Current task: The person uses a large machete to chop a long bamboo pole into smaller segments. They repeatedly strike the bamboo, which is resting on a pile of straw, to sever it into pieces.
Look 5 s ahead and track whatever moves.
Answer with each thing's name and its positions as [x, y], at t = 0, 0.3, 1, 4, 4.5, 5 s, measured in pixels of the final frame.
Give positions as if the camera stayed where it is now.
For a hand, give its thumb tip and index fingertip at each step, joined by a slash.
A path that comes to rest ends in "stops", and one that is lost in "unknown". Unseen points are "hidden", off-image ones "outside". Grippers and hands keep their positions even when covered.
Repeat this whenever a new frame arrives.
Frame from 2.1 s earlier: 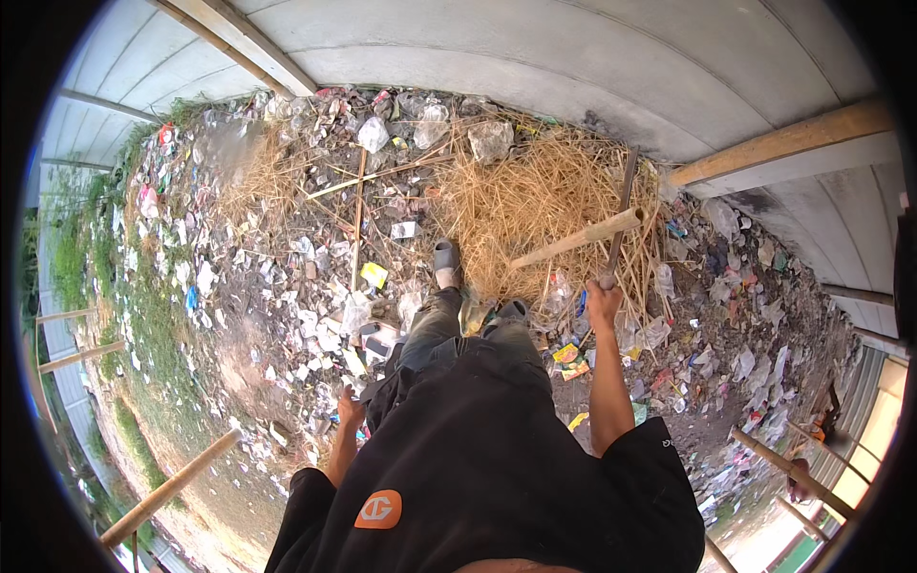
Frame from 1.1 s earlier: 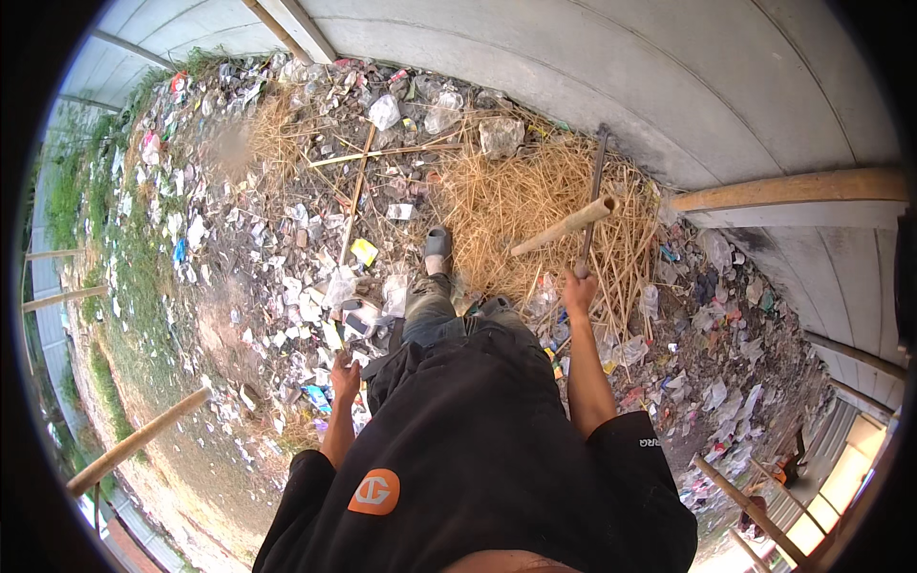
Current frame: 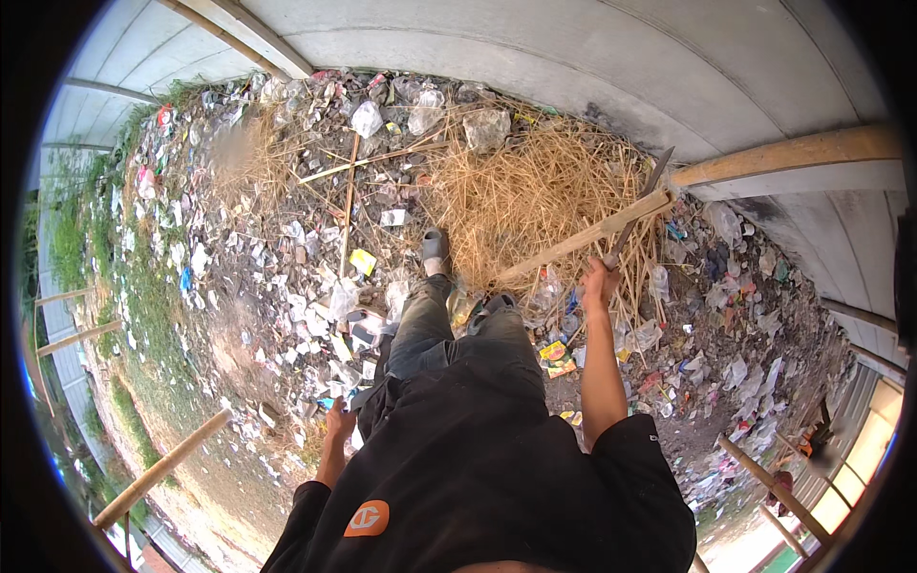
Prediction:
machete: [636, 212] [842, 286] [631, 181] hidden [592, 27] [633, 45]
hollow bamboo pole: [590, 235] [794, 175] [594, 203] hidden [539, 52] [545, 96]
left hand: [354, 409]/[338, 394] [353, 363]/[342, 347] [339, 368]/[325, 352] [349, 371]/[343, 366] [344, 410]/[336, 405] [376, 369]/[371, 363]
right hand: [590, 257]/[599, 261] [775, 268]/[776, 296] [582, 247]/[592, 260] unknown

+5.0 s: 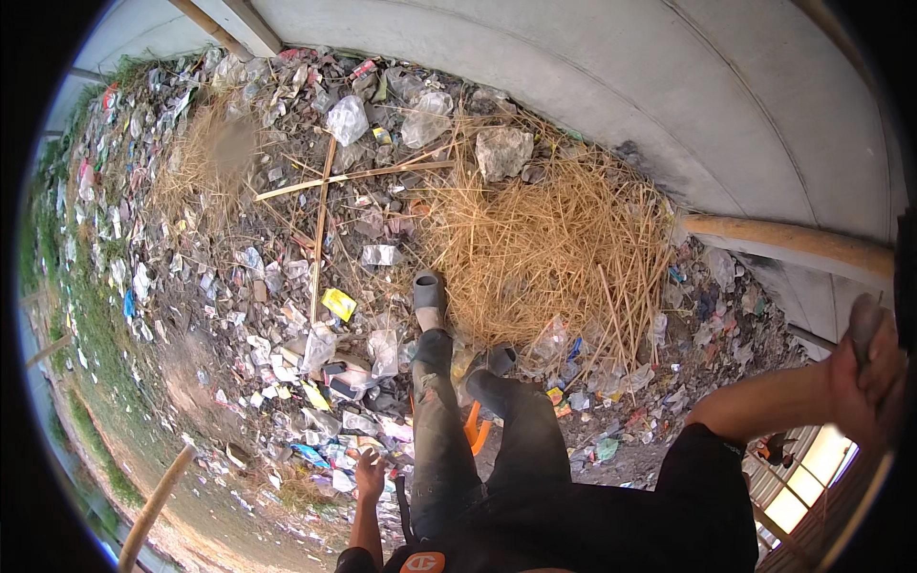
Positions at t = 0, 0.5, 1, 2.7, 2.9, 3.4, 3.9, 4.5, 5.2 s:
machete: [868, 318] [715, 249] [744, 377] hidden hidden [713, 167] hidden [720, 143] [742, 320]
hollow bamboo pole: [660, 184] [639, 229] [633, 343] hidden hidden [662, 144] hidden [667, 146] [716, 324]
left hand: [382, 460]/[371, 449] [348, 477]/[338, 468] [507, 272]/[527, 272] [394, 499]/[391, 495] [357, 486]/[350, 479] [341, 476]/[328, 465] [368, 421]/[359, 409] [345, 500]/[335, 493] [337, 398]/[331, 382]

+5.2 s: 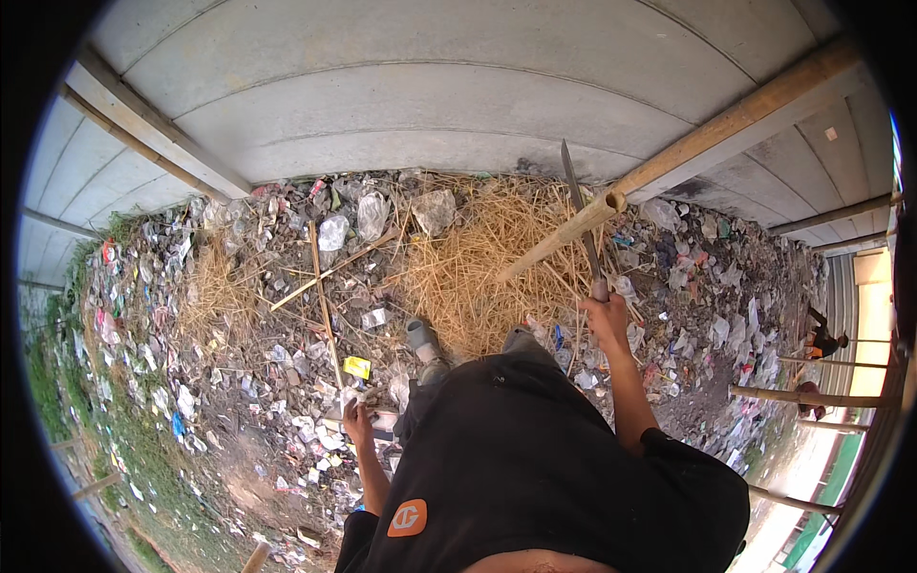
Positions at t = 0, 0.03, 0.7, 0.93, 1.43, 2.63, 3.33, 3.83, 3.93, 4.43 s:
machete: [583, 222] [582, 227] [527, 296] [524, 330] [542, 315] [536, 375] [526, 373] [526, 380] stops
hollow bamboo pole: [563, 235] [562, 239] [516, 283] [518, 321] [534, 310] [525, 338] [521, 346] [520, 360] [521, 360] [515, 353]
left hand: [360, 400]/[355, 393] [361, 398]/[356, 391] [515, 258]/[519, 237] [493, 309]/[505, 294] [509, 301]/[501, 299] [498, 379]/[497, 373] [501, 378]/[490, 369] [488, 379]/[481, 370] [487, 379]/[482, 373] [494, 375]/[481, 381]
right hand: [583, 301]/[592, 306] [582, 304]/[591, 310] [547, 337]/[555, 336] [559, 354]/[559, 348] [576, 337]/[577, 329] [569, 377]/[571, 377] [566, 382]/[563, 375] [562, 388]/[565, 384] stops

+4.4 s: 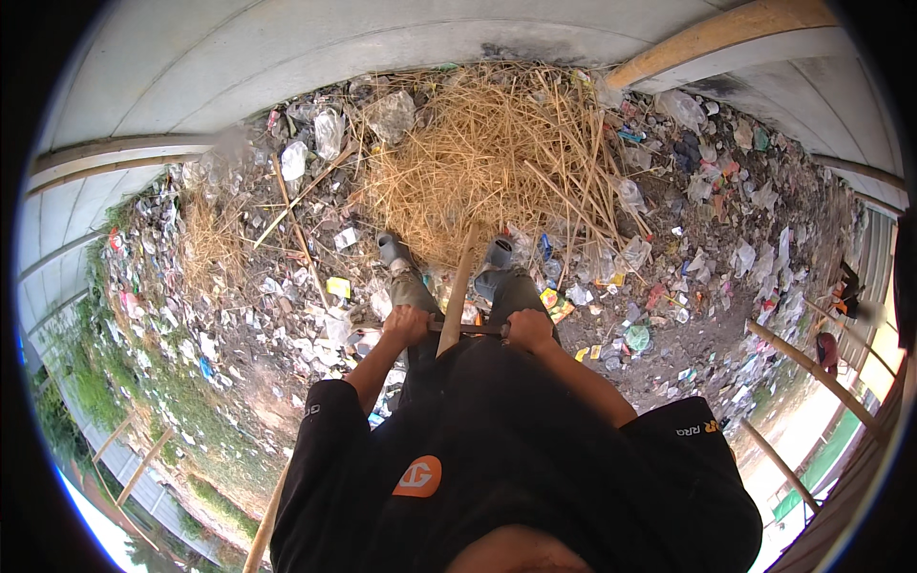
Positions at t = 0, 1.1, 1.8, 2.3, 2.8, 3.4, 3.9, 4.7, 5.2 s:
machete: [467, 328] [478, 328] [477, 327] hidden hidden [454, 266] [491, 290] [486, 324] [456, 318]
hollow bamboo pole: [458, 291] [470, 278] [463, 286] [471, 285] [465, 269] [443, 249] [483, 263] [479, 274] [458, 277]
left hand: [433, 317]/[422, 321] [442, 315]/[443, 316] [432, 316]/[430, 316] [444, 307]/[445, 307] [423, 302]/[418, 303] [405, 259]/[405, 258] [454, 283]/[453, 282] [450, 312]/[444, 311] [421, 303]/[416, 303]
right hand: [507, 330]/[515, 328] [521, 330]/[527, 330] [520, 333]/[528, 335] [524, 330]/[531, 321] [508, 316]/[514, 313] [491, 283]/[498, 280] [535, 302]/[542, 302] [523, 335]/[530, 336] [495, 330]/[503, 328]

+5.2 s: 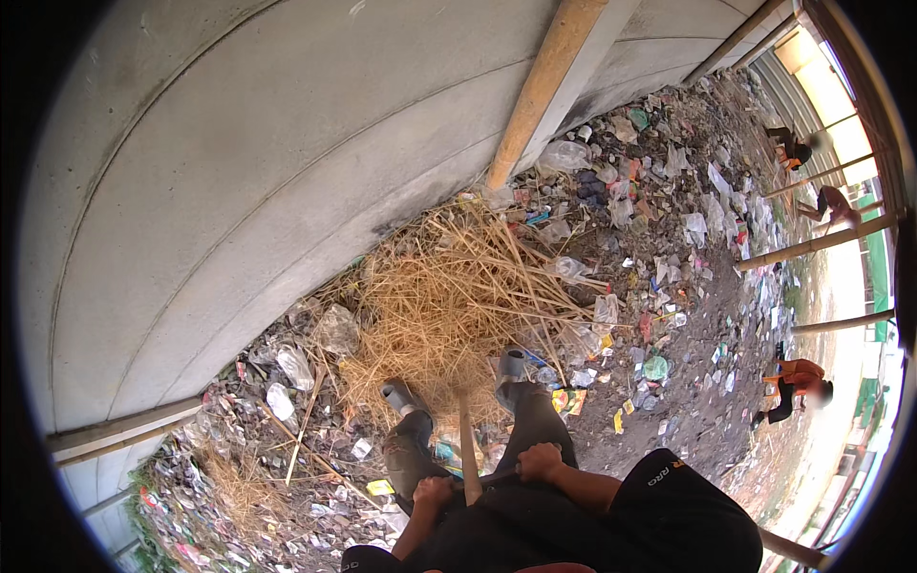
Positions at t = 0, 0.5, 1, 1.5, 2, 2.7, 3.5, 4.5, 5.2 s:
machete: [487, 478] [450, 478] [438, 474] [431, 448] [424, 414] [353, 464] [372, 415] [365, 439] [371, 411]
hollow bamboo pole: [468, 448] [439, 464] [426, 466] [470, 456] [435, 409] [388, 453] [394, 414] [393, 427] [402, 409]
long wooden stick: hidden hidden hidden hidden hidden [837, 389] [837, 389] [837, 389] [748, 450]
left hand: [453, 482]/[449, 483] [416, 485]/[416, 484] [404, 483]/[402, 479] [446, 453]/[440, 440] [453, 440]/[454, 438] [385, 469]/[392, 480] [405, 454]/[395, 458] [406, 473]/[404, 482] [405, 459]/[395, 461]
right hand: [523, 472]/[528, 464] [486, 474]/[491, 465] [468, 472]/[475, 465] [523, 457]/[530, 450] [466, 482]/[464, 460] [779, 386]/[772, 378] [774, 402]/[770, 395] [771, 415]/[772, 415] [729, 445]/[734, 435]

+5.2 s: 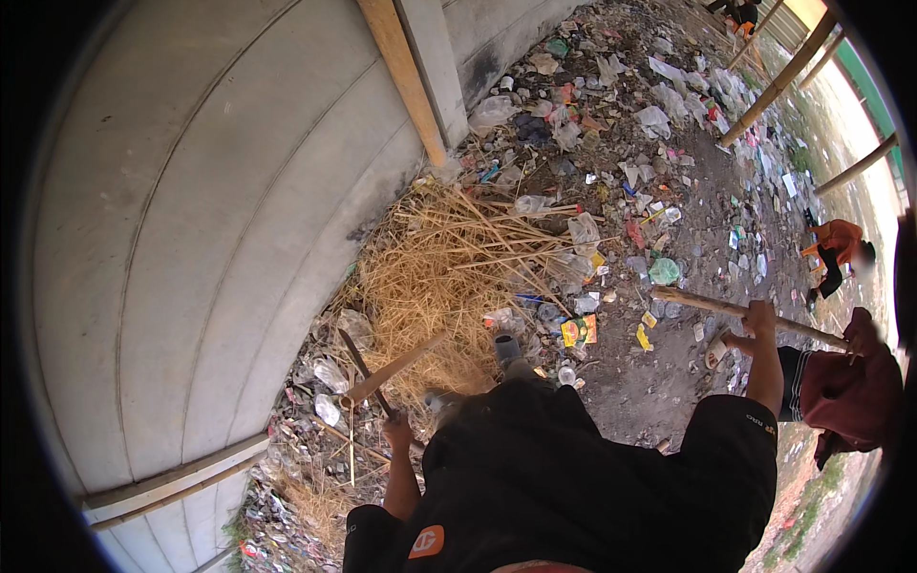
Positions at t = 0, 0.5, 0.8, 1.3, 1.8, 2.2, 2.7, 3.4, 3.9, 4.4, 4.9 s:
machete: [367, 375] [367, 357] [370, 363] [372, 356] [386, 328] [389, 323] [394, 327] [400, 321] [391, 348] [398, 379] [361, 397]
hollow bamboo pole: [393, 368] [388, 352] [390, 362] [386, 359] [397, 332] [397, 330] [400, 331] [405, 332] [398, 356] [406, 390] [370, 401]
long wooden stick: [745, 312] [555, 335] [493, 298] [446, 288] [495, 281] [526, 280] [548, 309] [349, 390] [319, 400] [327, 403] [335, 440]
left hand: [405, 413]/[400, 417] [400, 390]/[398, 403] [402, 398]/[398, 408] [400, 393]/[400, 403] [396, 367]/[390, 375] [392, 364]/[386, 372] [393, 361]/[389, 364] [394, 362]/[390, 363] [389, 387]/[384, 388] [401, 419]/[398, 422] [378, 434]/[380, 437]
right hand: [746, 322]/[749, 309] [602, 367]/[597, 349] [538, 328]/[536, 320] [523, 325]/[536, 329] [519, 317]/[529, 317] [508, 253]/[528, 269] [537, 262]/[558, 287] [514, 389]/[539, 372] [490, 397]/[499, 391] [477, 398]/[483, 396] [490, 422]/[500, 418]

